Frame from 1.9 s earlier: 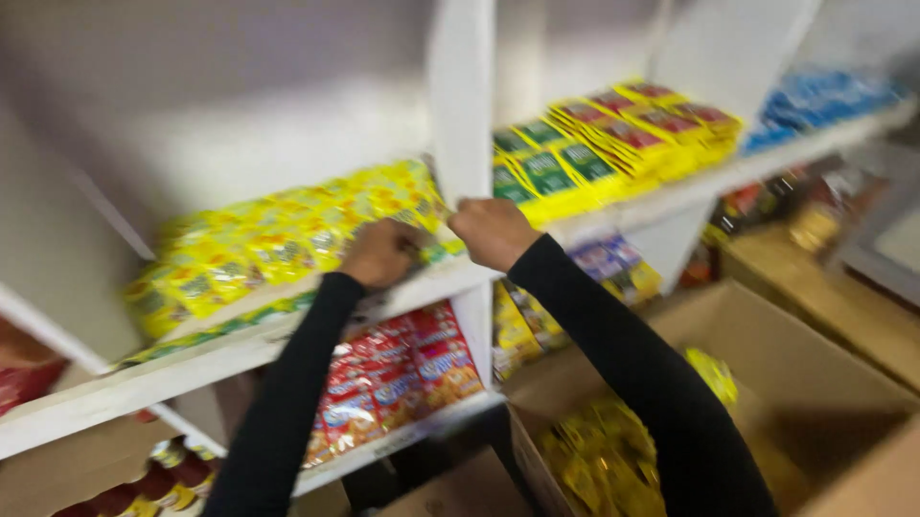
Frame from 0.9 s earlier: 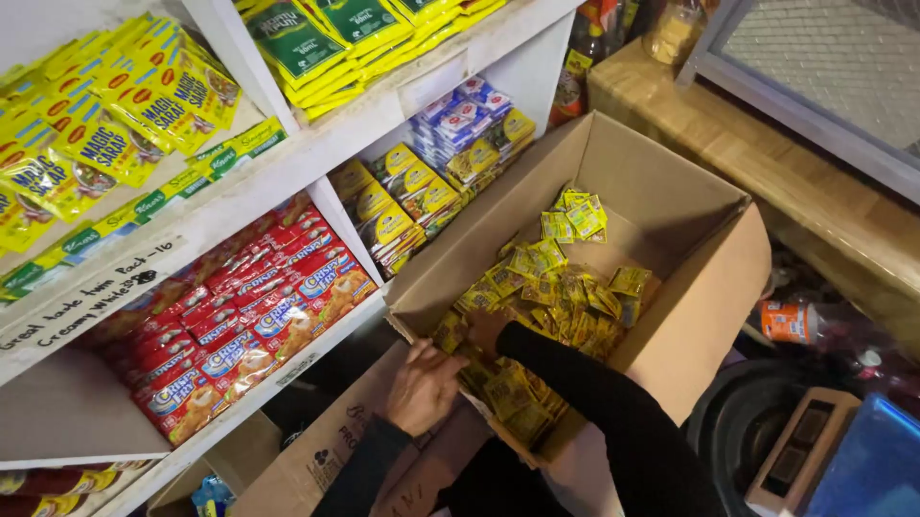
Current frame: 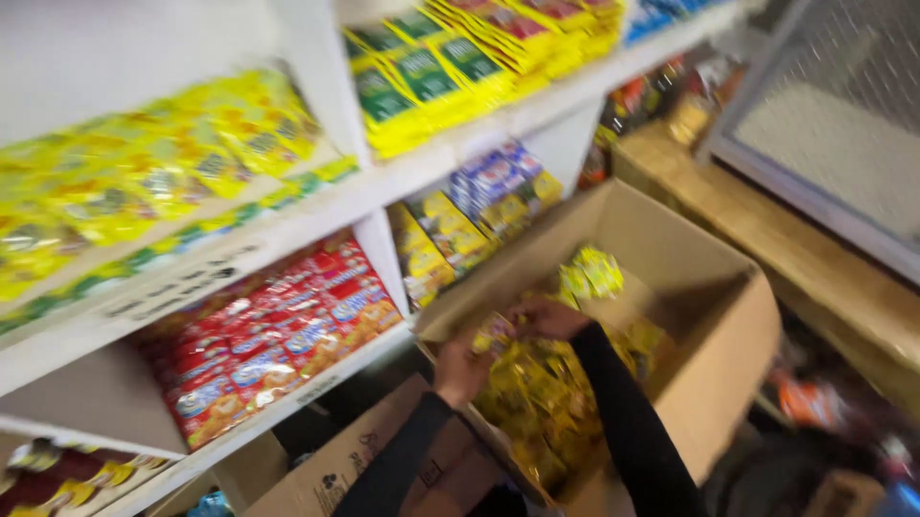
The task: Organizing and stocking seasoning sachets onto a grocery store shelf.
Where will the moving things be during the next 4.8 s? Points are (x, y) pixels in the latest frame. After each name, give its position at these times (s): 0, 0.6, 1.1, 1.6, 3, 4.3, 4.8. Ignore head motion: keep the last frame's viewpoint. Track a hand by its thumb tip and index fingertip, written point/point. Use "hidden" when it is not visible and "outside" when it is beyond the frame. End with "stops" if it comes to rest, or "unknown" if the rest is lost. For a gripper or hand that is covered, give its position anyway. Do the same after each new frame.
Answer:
yellow Magic Sarap sachet: (492, 335) (464, 312) (391, 340) (354, 369) (48, 202) (179, 179) (187, 178)
left hand: (494, 352)/(484, 318) (440, 323)/(443, 309) (366, 353)/(369, 336) (314, 385)/(323, 373) (21, 189)/(22, 173) (170, 164)/(156, 161) (170, 160)/(153, 160)
right hand: (509, 337)/(506, 333) (476, 320)/(466, 310) (416, 326)/(406, 323) (380, 354)/(372, 341) (333, 350)/(315, 314) (384, 373)/(375, 354) (390, 377)/(383, 360)

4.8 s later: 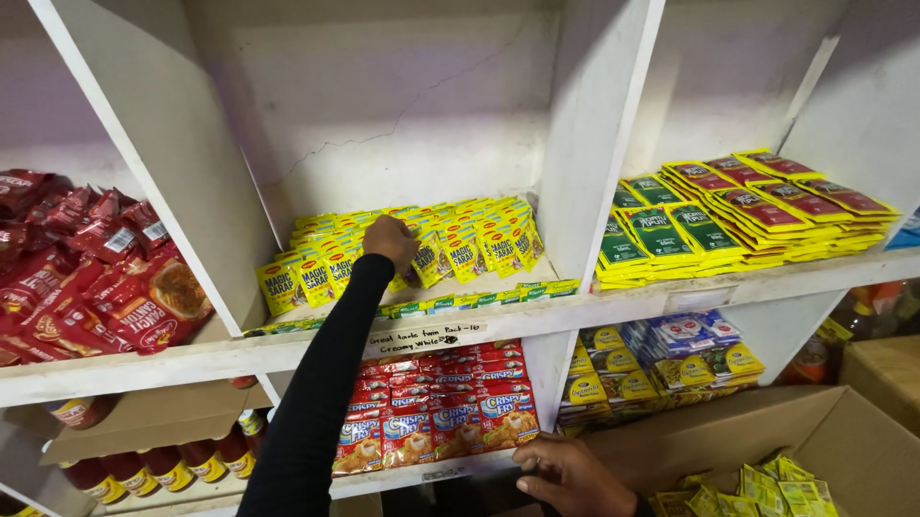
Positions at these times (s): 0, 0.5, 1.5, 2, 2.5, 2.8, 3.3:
left hand: (420, 245)/(410, 243) (432, 244)/(424, 241) (428, 241)/(424, 237) (445, 251)/(435, 240) (447, 239)/(447, 237) stops
right hand: (523, 487)/(520, 467) (524, 492)/(523, 476) (522, 495)/(521, 480) (529, 498)/(526, 479) (534, 501)/(530, 481) (536, 504)/(531, 483) (542, 508)/(537, 488)

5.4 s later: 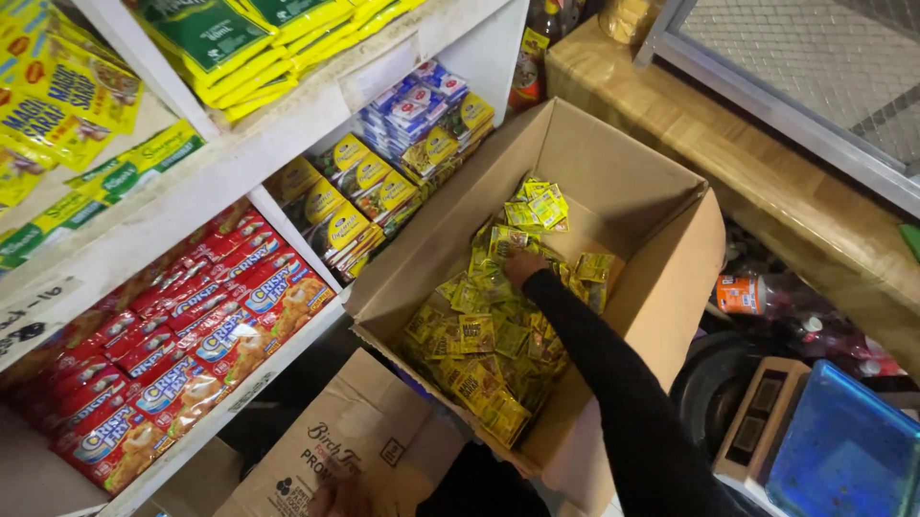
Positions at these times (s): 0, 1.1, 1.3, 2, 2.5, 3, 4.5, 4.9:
small bunch of yellow seasoning sachets: hidden hidden hidden hidden hidden hidden (407, 353) (386, 338)
right hand: (510, 280)/(509, 272) (481, 234)/(481, 225) (466, 319)/(455, 296) (483, 311)/(462, 297) (452, 371)/(451, 328) (442, 359)/(455, 354) (417, 349)/(403, 341) (398, 340)/(383, 318)

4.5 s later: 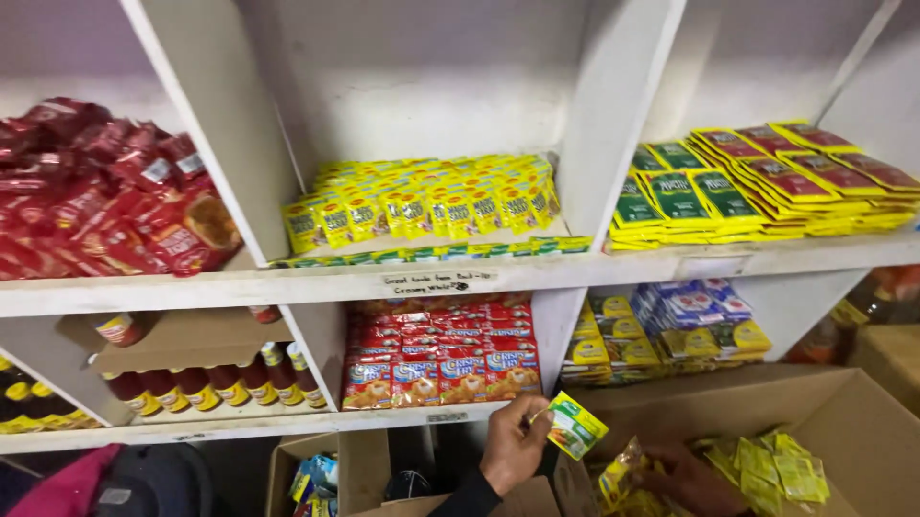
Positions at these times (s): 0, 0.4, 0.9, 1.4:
small bunch of yellow seasoning sachets: (621, 472) (606, 448) (592, 445) (580, 442)
left hand: (552, 416)/(552, 411) (577, 423)/(576, 418) (576, 449)/(578, 431) (526, 411)/(533, 407)
right hand: (634, 475)/(621, 460) (617, 457)/(611, 432) (602, 459)/(602, 443) (583, 449)/(579, 440)

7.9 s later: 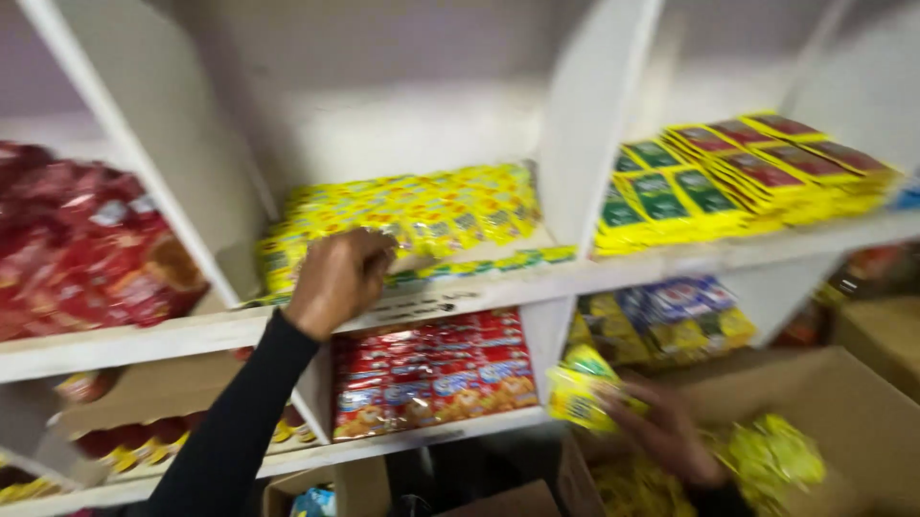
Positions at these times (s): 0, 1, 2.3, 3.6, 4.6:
yellow Magic Sarap sachet: hidden (437, 404) (269, 227) (285, 237) (260, 255)
left hand: (385, 260)/(390, 248) (436, 382)/(432, 377) (275, 212)/(280, 208) (284, 233)/(286, 224) (275, 371)/(276, 354)
right hand: (606, 407)/(598, 394) (669, 487)/(660, 460) (311, 217)/(327, 216) (328, 231)/(340, 232) (381, 253)/(381, 245)

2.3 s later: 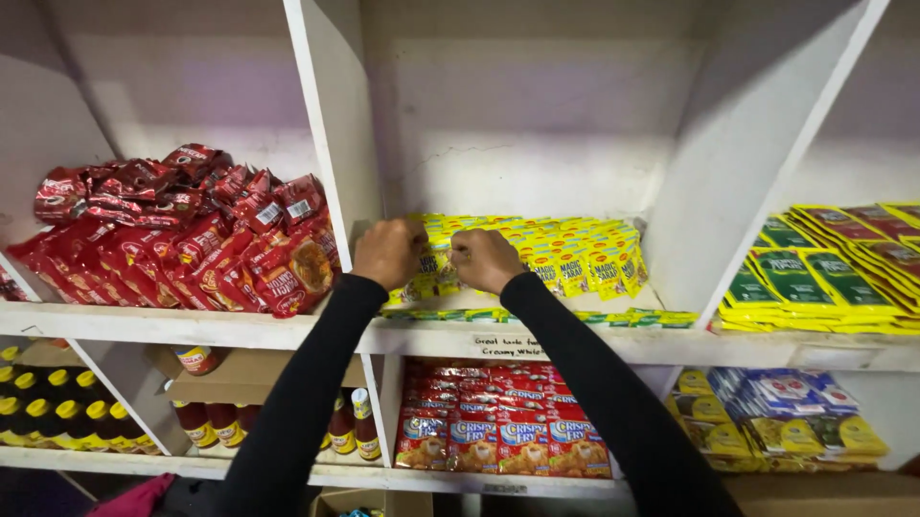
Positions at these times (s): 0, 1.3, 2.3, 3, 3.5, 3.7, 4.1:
yellow Magic Sarap sachet: (436, 261) (432, 272) (454, 290) (454, 290) hidden hidden hidden
left hand: (419, 246)/(422, 243) (413, 265)/(416, 257) (404, 397)/(408, 380) (435, 265)/(436, 260) outside/(458, 498) outside outside
right hand: (448, 255)/(461, 257) (451, 270)/(462, 272) (513, 301)/(512, 293) (517, 301)/(508, 291) outside outside outside

